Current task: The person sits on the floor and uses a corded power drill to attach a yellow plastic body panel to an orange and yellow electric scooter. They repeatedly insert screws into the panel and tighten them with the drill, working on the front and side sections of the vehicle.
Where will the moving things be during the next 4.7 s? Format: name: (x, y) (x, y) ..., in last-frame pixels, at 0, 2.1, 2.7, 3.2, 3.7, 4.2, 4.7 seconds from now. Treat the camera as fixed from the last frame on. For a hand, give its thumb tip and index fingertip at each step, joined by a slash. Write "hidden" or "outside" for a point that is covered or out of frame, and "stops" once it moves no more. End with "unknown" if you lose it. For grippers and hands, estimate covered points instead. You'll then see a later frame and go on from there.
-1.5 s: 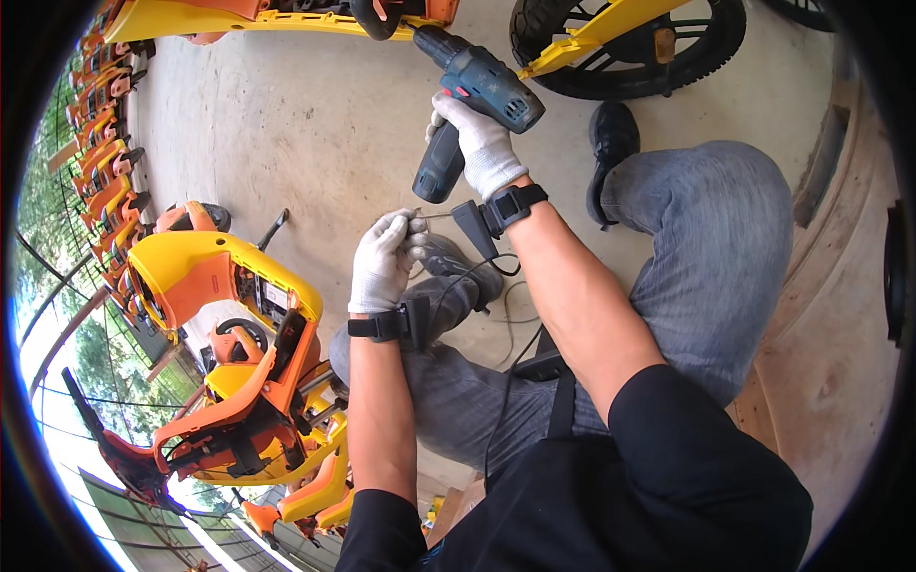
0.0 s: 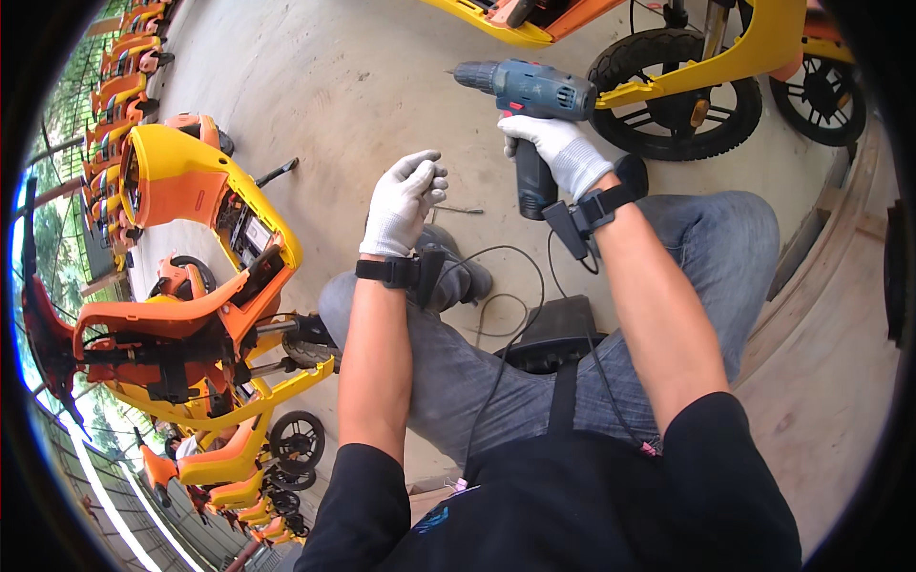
blue power drill: (532, 94) (527, 175) (527, 177) (502, 237) (503, 250) (492, 253) (491, 241)
small dark screw: hidden hidden (425, 158) (425, 158) (429, 157) (438, 152) (439, 143)
left hand: (426, 161)/(435, 156) (414, 156)/(426, 164) (407, 149)/(422, 156) (412, 150)/(426, 159) (416, 151)/(433, 156) (431, 154)/(446, 155) (422, 153)/(446, 146)
right hand: (502, 121)/(504, 126) (530, 216)/(525, 193) (530, 215)/(523, 186) (533, 224)/(519, 200) (530, 246)/(522, 220) (537, 261)/(526, 228) (533, 251)/(523, 218)

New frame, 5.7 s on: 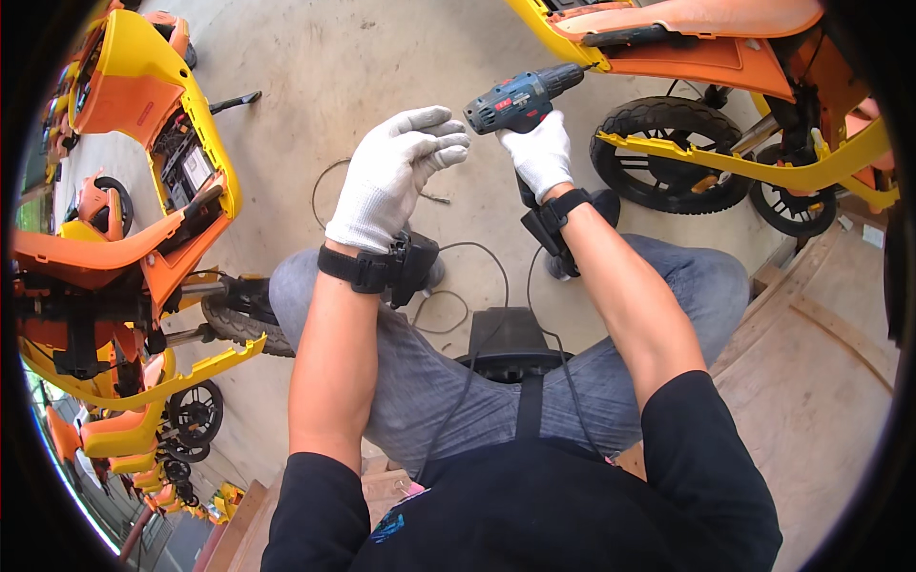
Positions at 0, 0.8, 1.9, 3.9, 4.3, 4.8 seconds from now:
blue power drill: (521, 103) (528, 88) (538, 96) (597, 195) (587, 195) (578, 198)
left hand: (431, 134)/(445, 112) (428, 135)/(445, 107) (421, 115)/(441, 108) (445, 147)/(451, 165) (445, 152)/(446, 175) (439, 158)/(444, 165)
right hand: (503, 128)/(536, 117) (510, 112)/(540, 105) (520, 125)/(538, 113) (575, 243)/(561, 221) (569, 247)/(565, 225) (566, 251)/(561, 227)

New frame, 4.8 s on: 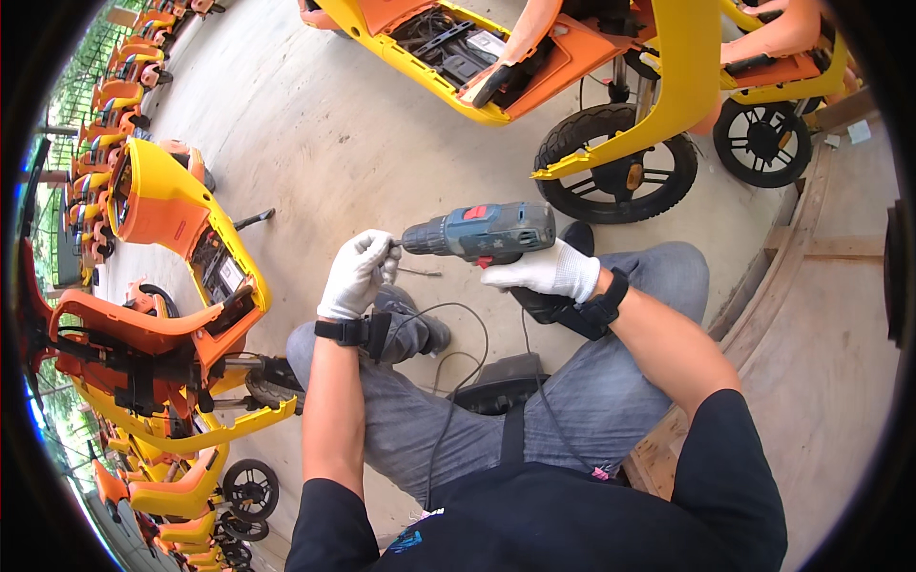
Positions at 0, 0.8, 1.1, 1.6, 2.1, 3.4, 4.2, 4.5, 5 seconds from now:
blue power drill: (487, 235) (496, 225) (500, 225) (511, 227) (536, 224) hidden hidden (600, 268) (798, 223)
small dark screw: (394, 243) (391, 251) (365, 233) (389, 222) (381, 192) hidden hidden hidden (880, 219)
left hand: (384, 237)/(393, 241) (383, 246)/(389, 256) (350, 228)/(369, 231) (367, 229)/(389, 216) (503, 344)/(501, 325) (628, 370)/(620, 365) (625, 325)/(619, 318) (638, 319)/(628, 314) (649, 222)/(616, 215)
right hand: (486, 279)/(483, 262) (490, 263)/(487, 255) (491, 277)/(476, 255) (501, 278)/(485, 259) (521, 286)/(501, 262) (612, 255)/(586, 254) (567, 289)/(555, 295) (646, 276)/(611, 264) (804, 248)/(785, 186)

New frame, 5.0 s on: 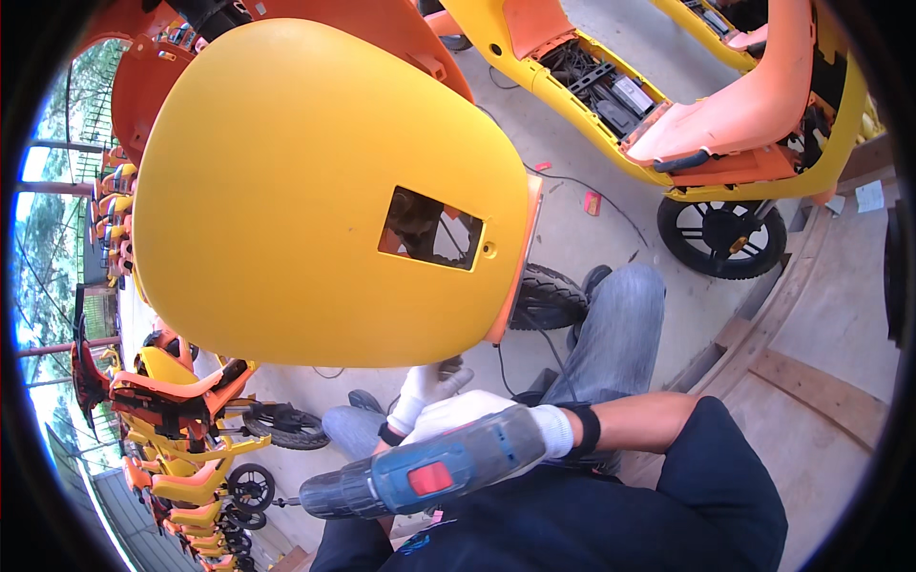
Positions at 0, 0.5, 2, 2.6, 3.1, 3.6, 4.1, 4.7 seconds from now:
blue power drill: (429, 472) (667, 152) (607, 129) (595, 145) (598, 148) (604, 152) (622, 155) (607, 136)
yellow plastic front body panel: (322, 200) (322, 200) (237, 291) (251, 299) (370, 200) (370, 200) (280, 293) (242, 249)
small dark screw: (279, 502) (507, 22) hidden hidden hidden hidden hidden hidden
left hand: (473, 376)/(459, 361) (477, 351)/(415, 330) (217, 308)/(220, 307) (263, 332)/(261, 328) (528, 394)/(516, 355) (522, 294)/(488, 253) (246, 376)/(248, 376) (170, 296)/(138, 283)
right hand: (457, 483)/(417, 450) (623, 207)/(615, 172) (586, 130)/(568, 123) (576, 133)/(560, 134) (588, 125)/(574, 120) (592, 125)/(584, 119) (616, 123)/(606, 120) (584, 132)/(572, 130)

